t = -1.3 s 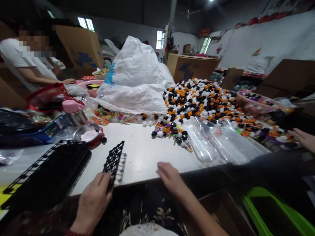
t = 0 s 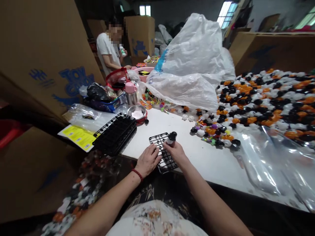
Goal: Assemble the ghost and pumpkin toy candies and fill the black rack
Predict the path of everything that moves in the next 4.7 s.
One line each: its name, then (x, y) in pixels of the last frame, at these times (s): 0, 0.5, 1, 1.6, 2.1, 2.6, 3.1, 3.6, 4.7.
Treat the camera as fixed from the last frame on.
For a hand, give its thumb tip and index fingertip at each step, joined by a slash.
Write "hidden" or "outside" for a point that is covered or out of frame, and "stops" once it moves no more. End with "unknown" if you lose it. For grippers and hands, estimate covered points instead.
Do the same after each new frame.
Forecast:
black toy candy with pale stem: (172, 138) (152, 130) (149, 129) (151, 129) (156, 128) stops
black toy candy with green stem: hidden hidden hidden (201, 131) (201, 131) (174, 133) (161, 130) (164, 131) (159, 131)
left hand: (160, 157)/(161, 150) (159, 157)/(158, 155) (158, 157)/(158, 153) (157, 155)/(159, 150) (159, 155)/(160, 149) (152, 153)/(153, 145) (149, 132)/(152, 125) (150, 133)/(153, 128) (150, 131)/(153, 128)
right hand: (163, 143)/(164, 143) (151, 136)/(152, 137) (149, 137)/(150, 137) (148, 138)/(148, 137) (203, 139)/(204, 141) (175, 144)/(175, 143) (154, 138)/(155, 137) (155, 137)/(157, 137) (155, 137)/(155, 135)

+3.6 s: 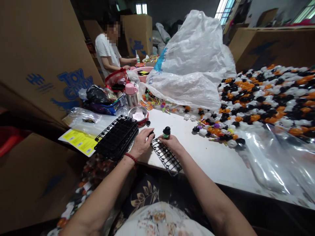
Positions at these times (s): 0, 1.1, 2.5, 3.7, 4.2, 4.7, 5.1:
black plastic grid rack: (166, 156) (167, 156) (172, 152) (187, 160) (185, 163) (186, 164) (184, 161)
black toy candy with green stem: (167, 132) (161, 133) (172, 140) stops
black toy candy: (196, 130) (196, 130) (197, 128) (181, 132) (173, 137) hidden hidden
left hand: (153, 135)/(155, 130) (153, 134)/(155, 129) (168, 157)/(174, 148) (175, 149)/(179, 138) (169, 140)/(172, 136) (174, 141)/(177, 133) (174, 140)/(173, 133)
right hand: (158, 139)/(160, 139) (157, 139)/(157, 136) (193, 133)/(193, 130) (175, 140)/(175, 138) (169, 145)/(168, 144) (167, 144)/(166, 143) (211, 136)/(208, 132)

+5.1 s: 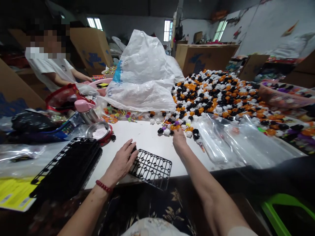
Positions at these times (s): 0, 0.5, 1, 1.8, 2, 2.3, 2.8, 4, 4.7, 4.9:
black plastic grid rack: (151, 168) (149, 169) (147, 169) (152, 167) (152, 168) (152, 162) (151, 160) (152, 159) (149, 166) (150, 165)
white ghost toy candy with dark stem: (167, 132) (151, 136) (142, 142) (136, 138) stops
orange pumpkin toy candy with red stem: hidden hidden hidden hidden hidden (169, 133) (145, 153) (141, 161) (131, 163) (131, 164)
left hand: (137, 151)/(137, 144) (133, 148)/(134, 142) (133, 148)/(135, 142) (138, 165)/(141, 149) (148, 184)/(152, 170) (152, 179)/(150, 163) (140, 178)/(142, 170) (138, 178)/(141, 170) (130, 162)/(132, 154) (133, 160)/(135, 151)
right hand: (175, 134)/(172, 132) (152, 144)/(151, 145) (140, 149)/(140, 147) (159, 141)/(159, 136) (180, 134)/(180, 133) (171, 142)/(170, 141) (146, 160)/(147, 160) (152, 168)/(153, 171) (139, 156)/(139, 154) (138, 156)/(136, 155)

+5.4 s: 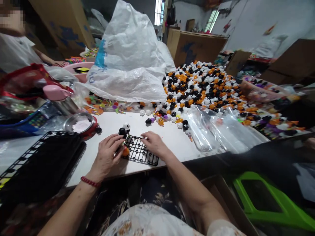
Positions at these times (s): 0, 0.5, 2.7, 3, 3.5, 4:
black toy candy: (186, 123) (184, 126) (127, 151) stops
right hand: (144, 139)/(142, 137) (186, 137)/(190, 135) (127, 157)/(124, 155) (132, 150)/(129, 148) (133, 135)/(133, 130) (130, 134)/(131, 133)

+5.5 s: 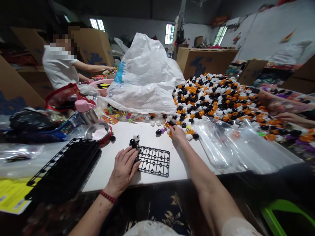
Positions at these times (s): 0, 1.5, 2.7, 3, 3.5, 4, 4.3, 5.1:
black toy candy with purple stem: (159, 132) (159, 132) (162, 138) (159, 135) (145, 145) (145, 137) (145, 149) hidden
left hand: (138, 162)/(140, 152) (137, 161)/(141, 151) (142, 162)/(144, 151) (142, 160)/(145, 149) (140, 158)/(144, 150) (139, 158)/(143, 150) (140, 158)/(144, 150) (140, 157)/(144, 147)
right hand: (170, 127)/(171, 130) (143, 159)/(140, 159) (166, 137)/(162, 135) (159, 139)/(158, 135) (144, 151)/(144, 148) (145, 144)/(147, 141) (147, 149)/(149, 148) (143, 140)/(141, 147)

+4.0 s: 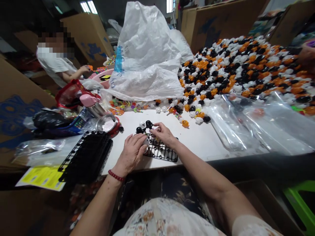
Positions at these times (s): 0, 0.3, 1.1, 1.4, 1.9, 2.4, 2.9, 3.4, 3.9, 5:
black toy candy with purple stem: (149, 125) (150, 136) hidden hidden hidden hidden hidden hidden hidden hidden
orange pumpkin toy candy: (185, 123) (185, 123) (185, 123) (180, 123) (172, 124) (158, 132) (154, 132) (150, 133) (150, 131) hidden
left hand: (144, 146)/(148, 138) (145, 145)/(148, 137) (146, 144)/(149, 134) (146, 144)/(148, 135) (147, 144)/(148, 135) (147, 144)/(149, 134) (146, 143)/(148, 133) (147, 141)/(148, 131) (151, 137)/(154, 128) (148, 136)/(153, 134)
right hand: (150, 132)/(152, 128) (153, 137)/(154, 135) (147, 128)/(146, 135) (177, 119)/(176, 119) (179, 124)/(175, 121) (154, 137)/(155, 133) (150, 138)/(151, 134) (151, 140)/(149, 140) (151, 141)/(149, 141) (178, 114)/(176, 113)

